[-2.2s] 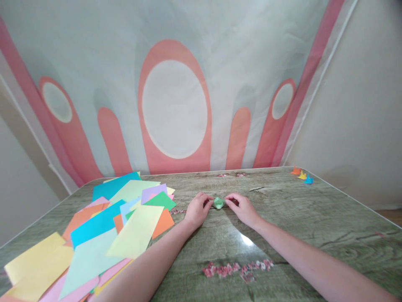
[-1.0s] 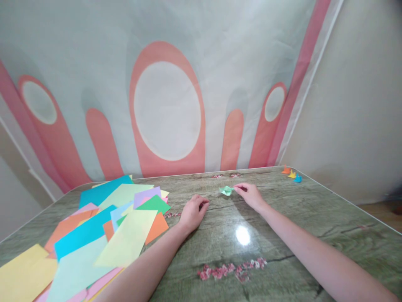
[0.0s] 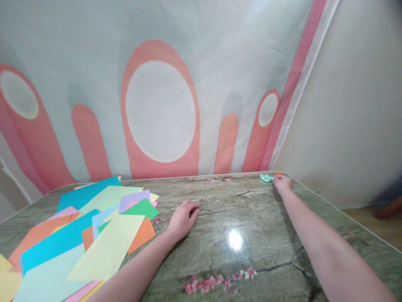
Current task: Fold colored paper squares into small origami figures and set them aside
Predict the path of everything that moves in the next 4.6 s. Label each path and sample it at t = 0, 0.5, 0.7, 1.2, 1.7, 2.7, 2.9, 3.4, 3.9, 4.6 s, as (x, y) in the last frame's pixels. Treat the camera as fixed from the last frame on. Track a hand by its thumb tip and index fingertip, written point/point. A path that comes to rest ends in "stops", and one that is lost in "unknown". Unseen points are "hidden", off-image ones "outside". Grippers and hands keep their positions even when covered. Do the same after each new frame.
light green origami figure: (262, 179) (267, 177) (263, 176) (270, 177) stops
left hand: (198, 211)/(201, 209) (198, 211)/(201, 210) (197, 211)/(201, 209) (197, 211)/(201, 210) (197, 212)/(202, 210) (197, 212)/(201, 210) (197, 215)/(201, 212) (169, 220)/(171, 209) (125, 216)/(117, 215) (113, 219)/(109, 209)

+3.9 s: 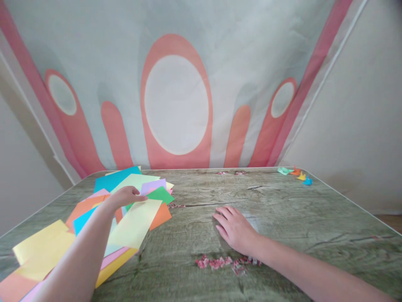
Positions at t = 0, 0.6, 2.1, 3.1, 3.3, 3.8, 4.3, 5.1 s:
pale yellow paper sheet: (136, 223) (133, 226) (194, 235) (214, 205) (214, 208) (217, 208) (213, 205) (210, 204)
left hand: (145, 199)/(138, 198) (136, 201)/(132, 192) (202, 205)/(204, 202) (201, 207)/(201, 213) (201, 207)/(202, 212) (208, 212)/(211, 207) (228, 236)/(223, 213) (226, 234)/(222, 211)
right hand: (219, 226)/(214, 217) (219, 227)/(213, 218) (222, 226)/(211, 226) (232, 202)/(232, 206) (232, 203)/(232, 207) (229, 203)/(231, 208) (228, 203)/(229, 206) (221, 202)/(218, 202)

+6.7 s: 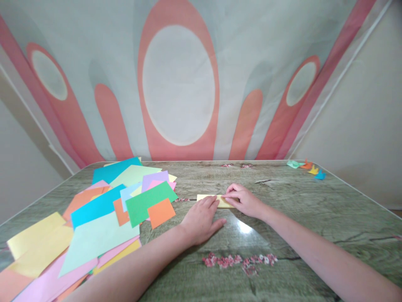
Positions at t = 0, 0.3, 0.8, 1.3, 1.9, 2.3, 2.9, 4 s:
right hand: (227, 200)/(223, 200) (227, 202)/(223, 202) (223, 212)/(217, 206) (225, 212)/(217, 206) (235, 210)/(230, 212) (242, 206)/(240, 211) (229, 211)/(224, 207) (230, 211)/(223, 206)

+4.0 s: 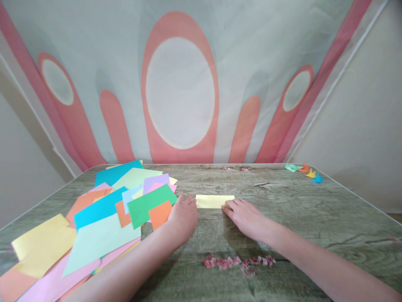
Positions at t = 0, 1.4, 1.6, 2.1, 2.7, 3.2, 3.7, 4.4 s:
left hand: (192, 216)/(197, 209) (205, 210)/(200, 206) (207, 209)/(206, 205) (205, 207)/(206, 208) (205, 208)/(206, 209) (205, 207)/(206, 209) (206, 206)/(214, 197) (211, 208)/(212, 199)
right hand: (229, 214)/(223, 209) (228, 207)/(230, 199) (228, 210)/(231, 201) (227, 213)/(231, 202) (228, 215)/(233, 204) (230, 216)/(231, 205) (229, 207)/(225, 201) (223, 213)/(219, 208)

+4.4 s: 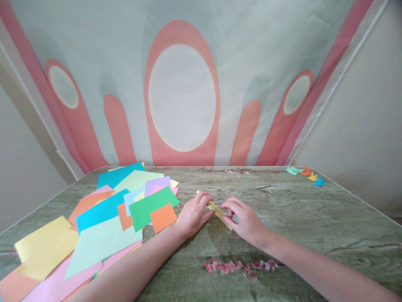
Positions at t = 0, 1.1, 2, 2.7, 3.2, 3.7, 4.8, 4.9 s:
pale yellow paper sheet: (217, 211) (218, 213) (226, 215) (224, 209) (221, 208) (223, 206) stops
left hand: (212, 211)/(214, 202) (215, 213)/(216, 203) (213, 211)/(216, 212) (212, 214)/(217, 212) (211, 219)/(213, 211) (215, 213)/(212, 219) (229, 235)/(229, 210) (229, 236)/(229, 210)
right hand: (225, 216)/(220, 211) (227, 213)/(221, 209) (238, 202)/(224, 203) (236, 208)/(230, 214) (235, 212)/(229, 214) unknown

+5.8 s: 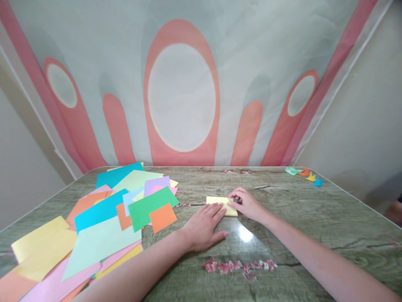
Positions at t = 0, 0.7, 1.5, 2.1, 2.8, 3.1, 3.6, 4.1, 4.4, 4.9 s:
pale yellow paper sheet: (224, 205) (225, 208) (225, 207) (225, 208) (225, 209) (225, 210) stops
left hand: (228, 235)/(228, 212) (223, 227)/(226, 213) unknown
right hand: (231, 203)/(230, 200) (230, 204)/(230, 202) (232, 204)/(231, 201) (232, 204)/(231, 201) (232, 205)/(232, 202) (231, 204)/(233, 203) (230, 206)/(230, 203) (230, 208)/(231, 205) (230, 207)/(230, 205) (227, 209)/(220, 210)

